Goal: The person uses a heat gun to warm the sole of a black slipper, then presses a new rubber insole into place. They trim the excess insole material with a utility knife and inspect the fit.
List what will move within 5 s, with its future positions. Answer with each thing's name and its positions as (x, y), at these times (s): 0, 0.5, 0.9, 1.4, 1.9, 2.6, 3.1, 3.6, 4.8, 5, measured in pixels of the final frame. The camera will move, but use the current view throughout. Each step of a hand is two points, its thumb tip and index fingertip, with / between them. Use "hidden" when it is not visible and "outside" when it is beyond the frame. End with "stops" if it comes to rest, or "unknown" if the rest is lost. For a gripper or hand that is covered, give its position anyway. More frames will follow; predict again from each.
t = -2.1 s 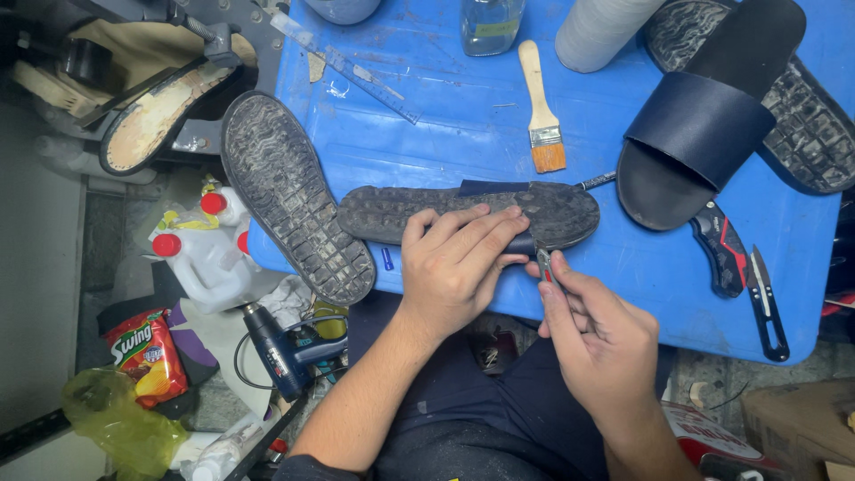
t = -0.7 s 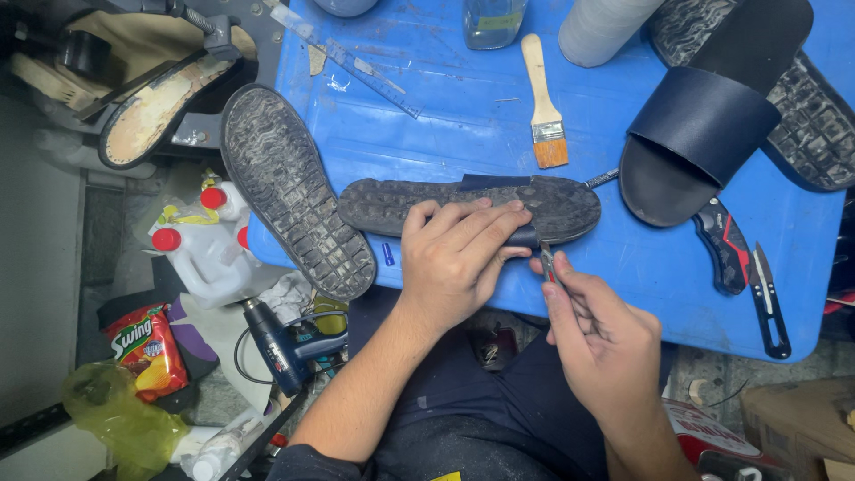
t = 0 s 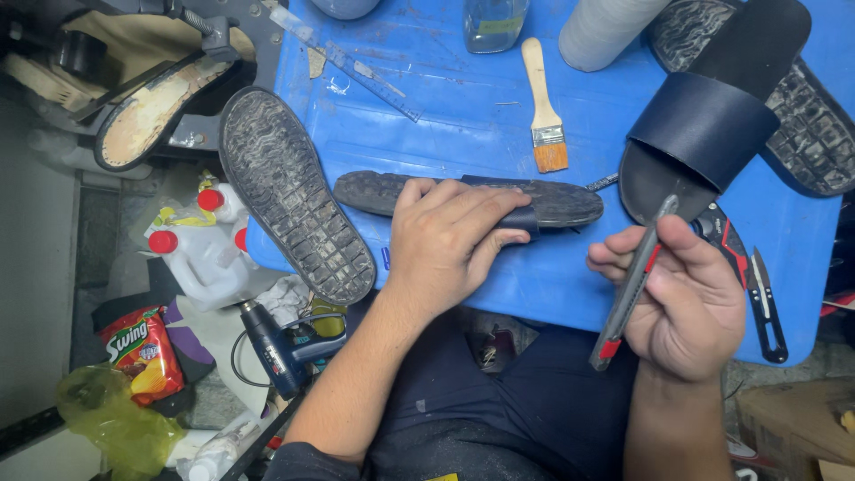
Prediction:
grey and red utility knife: (632, 283) (661, 247) (648, 238) (625, 258) (626, 265) (633, 277) (623, 276) (612, 284) stops
left hand: (526, 235)/(520, 197) (522, 226)/(512, 190) (519, 231)/(510, 192) (513, 227)/(502, 190) (515, 228)/(505, 191) (519, 229)/(509, 194) stops
right hand: (652, 265)/(666, 221) (612, 232)/(603, 198) (566, 207)/(566, 196) (548, 214)/(548, 205) (548, 219)/(548, 210) (555, 232)/(557, 227) (549, 222)/(551, 213) (560, 235)/(556, 219) (562, 236)/(555, 229) (565, 238)/(558, 228)

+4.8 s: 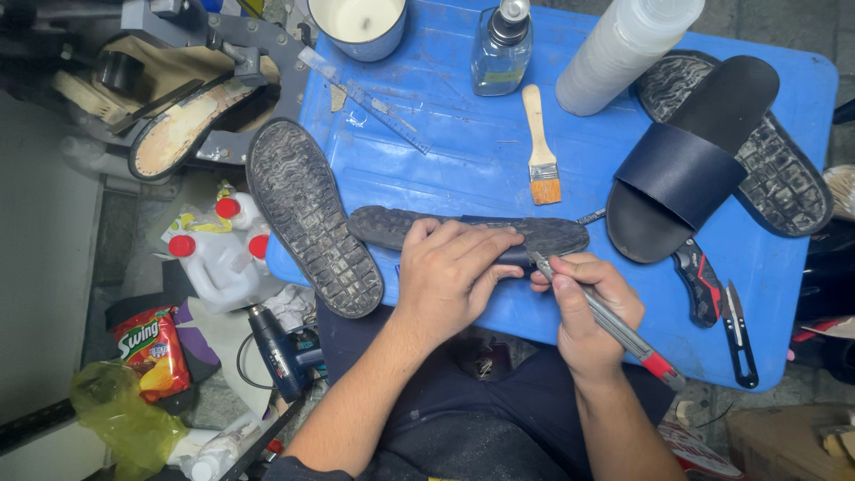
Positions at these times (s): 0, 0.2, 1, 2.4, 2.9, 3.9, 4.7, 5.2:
black slipper with navy strap: (469, 235) (469, 237) (469, 235) (469, 235) (469, 233) (458, 226) (481, 213) (484, 214)
grey and red utility knife: (608, 321) (607, 320) (606, 321) (611, 319) (606, 319) (616, 318) (590, 320) (597, 306)
left hand: (520, 268)/(515, 236) (520, 270)/(515, 236) (518, 269)/(514, 238) (520, 273)/(514, 239) (522, 270)/(516, 234) (491, 266)/(502, 238) (502, 269)/(509, 216) (505, 273)/(513, 218)
right hand: (560, 274)/(553, 267) (563, 276)/(557, 266) (556, 275)/(551, 268) (557, 278)/(555, 272) (563, 274)/(561, 265) (576, 274)/(586, 259) (528, 295)/(535, 278) (533, 294)/(535, 276)

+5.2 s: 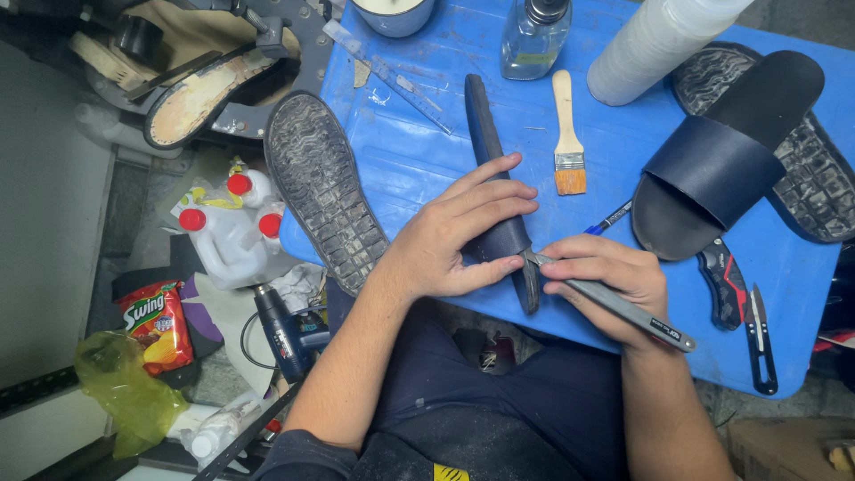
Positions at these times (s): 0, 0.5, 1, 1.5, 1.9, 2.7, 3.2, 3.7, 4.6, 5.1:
grey and red utility knife: (612, 301) (588, 328) (597, 328) (619, 310) (605, 317) (560, 326) (623, 309) (633, 313) (595, 321) (602, 321)
left hand: (520, 262)/(531, 206) (524, 260)/(525, 214) (528, 261)/(525, 214) (525, 265)/(525, 218) (526, 265)/(526, 218) (536, 252)/(531, 207) (540, 259)/(525, 207) (540, 274)/(528, 218) (533, 261)/(527, 219) (530, 261)/(523, 222)
right hand: (546, 286)/(549, 267) (534, 276)/(540, 262) (555, 266)/(564, 259) (550, 279)/(561, 266) (544, 277)/(552, 260) (536, 262)/(552, 258) (584, 259)/(601, 254) (591, 270)/(604, 260) (558, 271)/(568, 271) (559, 271)/(565, 278)

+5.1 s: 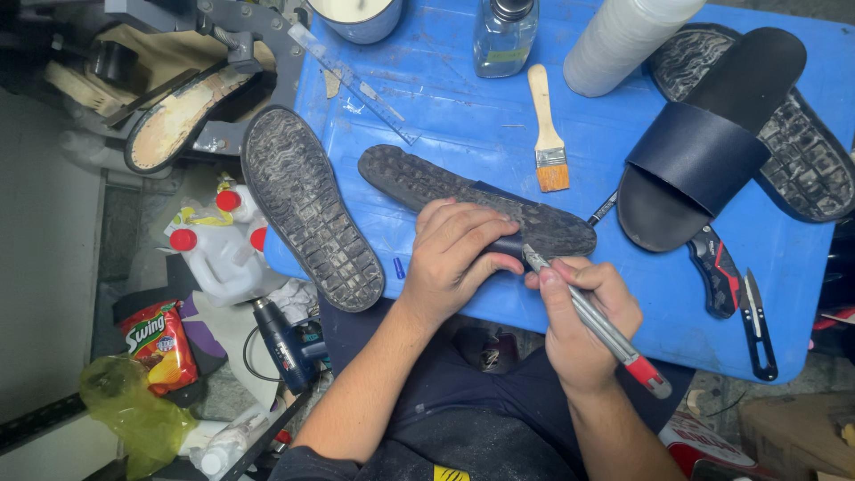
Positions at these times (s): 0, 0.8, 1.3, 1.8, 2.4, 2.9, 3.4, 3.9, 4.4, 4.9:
grey and red utility knife: (597, 321) (610, 312) (602, 316) (632, 332) (591, 302) (600, 295) (583, 310) (566, 306) (569, 306) (615, 296)
left hand: (520, 265)/(510, 226) (519, 265)/(510, 226) (518, 270)/(510, 225) (501, 264)/(496, 219) (522, 291)/(518, 225) (536, 251)/(490, 190) (513, 236)/(474, 168) (518, 240)/(485, 199) (519, 242)/(480, 208) (492, 251)/(447, 239)
right hand: (550, 273)/(557, 279) (556, 269)/(563, 276) (549, 270)/(555, 263) (583, 295)/(592, 265) (531, 260)/(560, 254) (548, 248)/(571, 242) (531, 257)/(565, 256) (536, 251)/(561, 262) (540, 253)/(556, 265) (547, 259)/(598, 251)

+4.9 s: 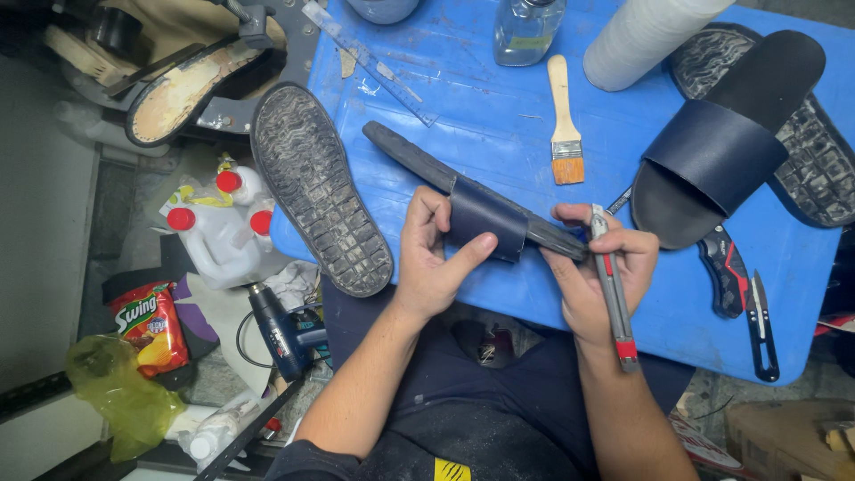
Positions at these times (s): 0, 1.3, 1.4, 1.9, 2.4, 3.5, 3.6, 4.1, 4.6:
black slipper with navy strap: (478, 203) (474, 213) (473, 213) (481, 238) (495, 254) (533, 244) (534, 245) (524, 241) (524, 239)
grey and red utility knife: (613, 287) (608, 301) (612, 301) (644, 275) (647, 288) (632, 283) (633, 284) (618, 280) (606, 294)
left hand: (491, 240)/(447, 225) (505, 264)/(522, 231) (509, 264)/(528, 231) (469, 300)/(483, 183) (470, 266)/(474, 239) (534, 277)/(515, 255) (537, 277)/(519, 257) (525, 275)/(517, 256) (520, 272)/(506, 262)
right hand: (546, 249)/(598, 241) (546, 250)/(587, 252) (549, 249)/(590, 251) (608, 222)/(635, 223) (594, 241)/(647, 242) (551, 262)/(652, 237) (550, 263)/(653, 237) (535, 260)/(640, 241) (532, 258)/(617, 241)

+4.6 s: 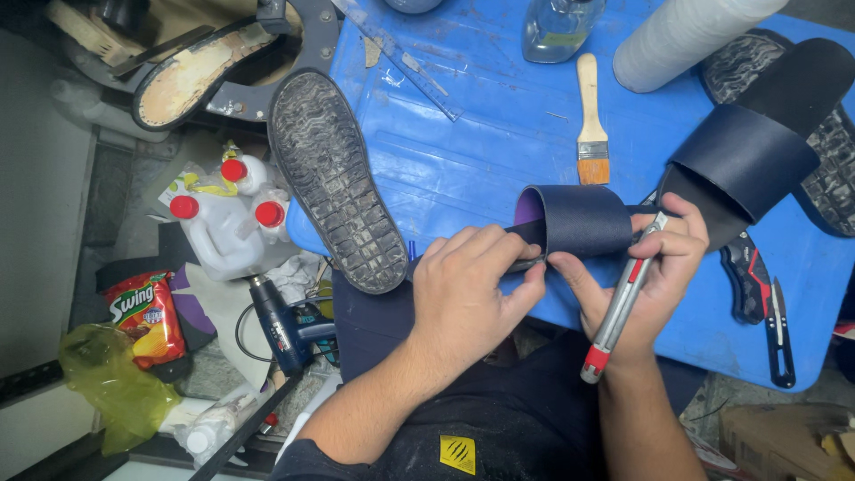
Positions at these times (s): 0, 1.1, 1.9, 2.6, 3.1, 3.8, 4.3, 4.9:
black slipper with navy strap: (545, 238) (565, 225) (586, 190) (587, 186) (569, 189) stops
grey and red utility knife: (624, 297) (619, 328) (668, 294) (634, 301) (622, 302) (612, 308) (603, 310) (596, 311)
left hand: (539, 269)/(527, 258) (553, 276)/(548, 245) (562, 252)/(553, 204) (553, 255)/(551, 200) (517, 257)/(548, 218) (519, 244)/(546, 214) (508, 242)/(538, 213) (504, 232)/(536, 204)
right hand: (551, 257)/(639, 245) (553, 323)/(614, 271) (621, 232)/(672, 242) (579, 246)/(607, 228) (567, 240)/(585, 228) (561, 245)/(583, 237) (555, 245)/(577, 236) (554, 245)/(573, 242)

